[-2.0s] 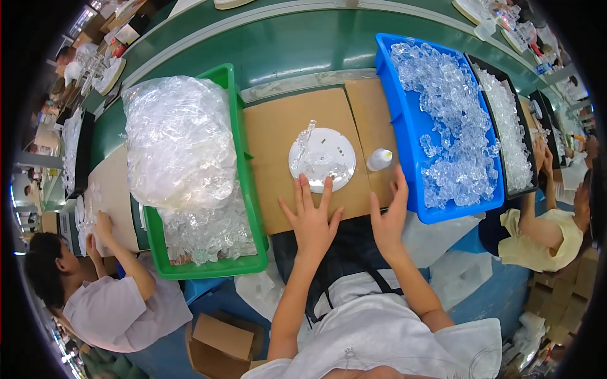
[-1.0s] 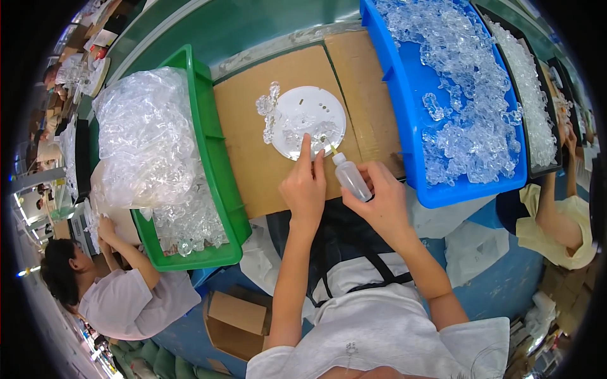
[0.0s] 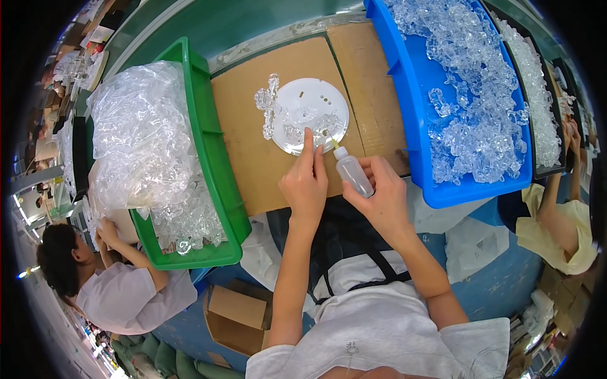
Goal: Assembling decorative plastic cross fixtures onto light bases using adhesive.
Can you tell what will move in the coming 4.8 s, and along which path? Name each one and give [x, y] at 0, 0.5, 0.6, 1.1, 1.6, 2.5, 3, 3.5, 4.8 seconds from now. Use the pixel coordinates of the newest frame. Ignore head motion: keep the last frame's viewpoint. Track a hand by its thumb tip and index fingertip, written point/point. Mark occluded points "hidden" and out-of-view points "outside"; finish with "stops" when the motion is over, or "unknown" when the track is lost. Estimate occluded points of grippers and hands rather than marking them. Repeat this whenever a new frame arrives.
small glue bottle with yellow nozzle: [353, 173] [363, 169] [360, 178] [352, 174] [353, 173] [343, 173] [343, 173] [352, 175] [374, 132]
white round base with clear cross: [309, 117] [312, 112] [312, 110] [312, 110] [312, 110] [313, 107] [313, 107] [313, 106] [236, 115]
left hand: [320, 149]/[309, 128] [324, 164]/[319, 137] [313, 174]/[310, 151] [302, 175]/[301, 157] [302, 175]/[302, 158] [307, 130]/[295, 115] unknown
right hand: [349, 183]/[359, 165] [356, 178]/[368, 162] [355, 187]/[367, 171] [349, 182]/[362, 168] [351, 181]/[363, 167] [339, 187]/[351, 170] [341, 187]/[350, 169] [349, 188]/[358, 166] [289, 59]/[282, 55]

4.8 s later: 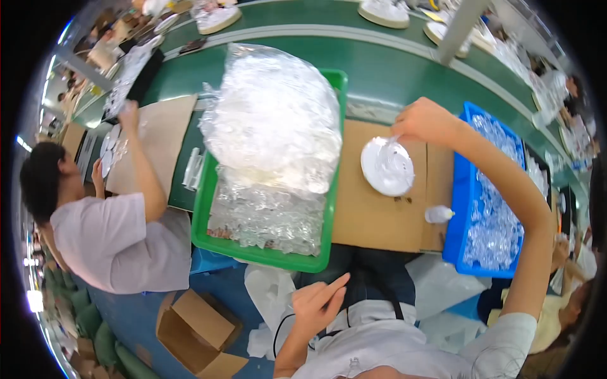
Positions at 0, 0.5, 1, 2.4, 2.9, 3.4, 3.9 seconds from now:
white round base with clear cross: [388, 167] [459, 66] stops
large clear plastic bag of parts: [272, 118] [272, 118] [272, 118] [265, 104] [285, 99] [274, 97] [275, 105]
left hand: [344, 285]/[347, 273] [246, 248]/[237, 233] [249, 184]/[225, 165] [221, 105]/[216, 88] [228, 104]/[240, 98] [229, 127]/[228, 109] [264, 168]/[243, 145]
right hand: [402, 141]/[399, 136] [348, 75]/[338, 45] [300, 182]/[257, 138] [254, 51]/[257, 42] [276, 53]/[276, 55] [284, 26]/[289, 22] [276, 49]/[282, 42]

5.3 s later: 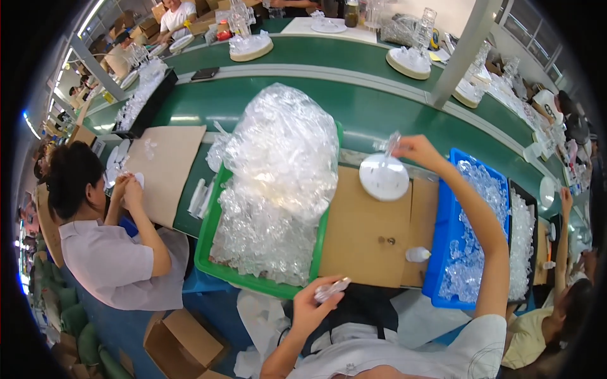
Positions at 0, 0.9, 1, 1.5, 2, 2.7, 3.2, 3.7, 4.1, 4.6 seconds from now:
white round base with clear cross: [384, 177] [375, 212] [375, 212] [362, 218] [357, 225] [361, 224] [366, 230] stops
clear plastic figurine: [331, 289] [385, 247] [383, 248] [390, 234] [363, 238] [363, 232] [384, 233] [379, 230] stops
left hand: [337, 292]/[333, 276] [377, 259]/[374, 245] [382, 258]/[375, 241] [371, 253]/[363, 229] [364, 269]/[361, 248] [367, 272]/[365, 249] [370, 270]/[366, 248] [370, 268]/[363, 247] [363, 268]/[362, 248] [364, 270]/[364, 247]
right hand: [392, 152]/[389, 149] [384, 258]/[385, 240] [383, 251]/[385, 236] [404, 236]/[394, 224] [363, 242]/[368, 229] [362, 240]/[367, 235] [376, 241]/[381, 233] [373, 238]/[379, 229] [365, 240]/[370, 232] [369, 237]/[377, 230]

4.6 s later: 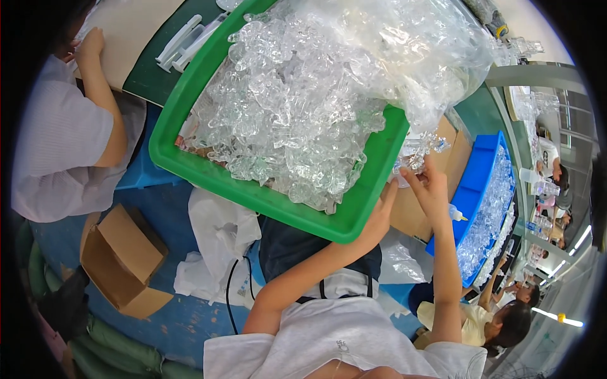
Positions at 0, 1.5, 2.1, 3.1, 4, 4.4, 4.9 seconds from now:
small glue bottle with yellow nozzle: [455, 213] [455, 213] [455, 213] [455, 213] [455, 213] [439, 207] [419, 213]
small clear plastic ornament: hidden hidden [489, 218] [410, 165] hidden hidden hidden
left hand: [381, 203]/[394, 178] [373, 197]/[380, 174] [367, 196]/[373, 175] [381, 192]/[390, 177] [380, 187]/[391, 168] [383, 178]/[389, 156] [383, 175]/[385, 157]
right hand: [403, 169]/[412, 164] [413, 185]/[419, 160] [479, 221]/[486, 213] [403, 167]/[410, 163] [412, 224]/[429, 219] [420, 207]/[438, 204] [394, 212]/[408, 203]

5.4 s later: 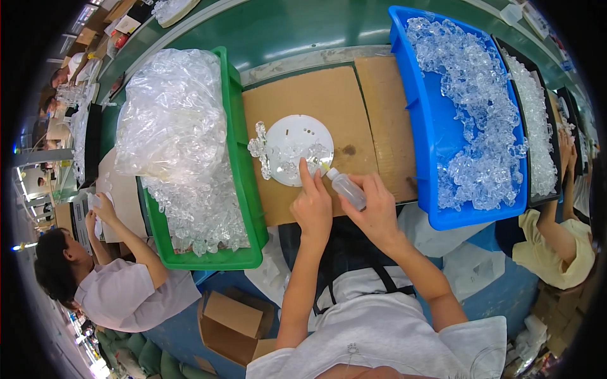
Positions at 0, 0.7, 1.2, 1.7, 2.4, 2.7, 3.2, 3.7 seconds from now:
small glue bottle with yellow nozzle: [348, 189] [348, 192] [366, 200] [370, 197] [369, 183] [367, 183] [362, 191] [358, 190]
white round base with clear cross: [299, 150] [298, 149] [299, 150] [306, 143] [318, 135] [318, 135] [314, 137] [311, 138]
left hand: [317, 173]/[302, 159] [317, 175]/[301, 157] [342, 190]/[331, 171] [343, 198]/[319, 174] [340, 198]/[331, 175] [339, 200]/[331, 176] [322, 158]/[305, 146] [317, 157]/[304, 145]
right hand: [344, 198]/[353, 181] [345, 199]/[354, 182] [360, 206]/[369, 188] [364, 203]/[374, 186] [363, 189]/[373, 175] [362, 187]/[373, 174] [356, 197]/[365, 181] [353, 196]/[362, 180]

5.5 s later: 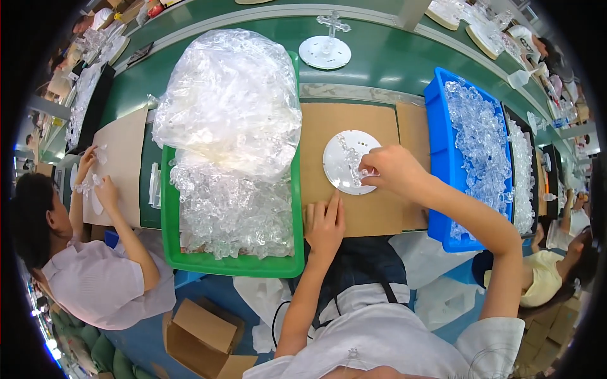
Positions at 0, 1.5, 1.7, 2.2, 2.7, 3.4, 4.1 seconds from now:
white round base with clear cross: [353, 162] [345, 54] stops
white round base with clear cross: [324, 52] [396, 58] [389, 82] [348, 173] [348, 173] [347, 171] [362, 175]
clear plastic figurine: hidden hidden hidden [224, 217] [378, 221] [370, 181] [368, 180]
left hand: [338, 202]/[338, 191] [343, 204]/[340, 194] [370, 263]/[372, 254] [238, 220]/[226, 212] [366, 230]/[357, 218] [344, 201]/[334, 182] [374, 224]/[369, 203]
right hand: [366, 179]/[366, 164] [411, 40]/[416, 37] [408, 58]/[413, 56] [393, 155]/[370, 123] [365, 233]/[364, 208] [381, 182]/[375, 167] [372, 183]/[377, 170]

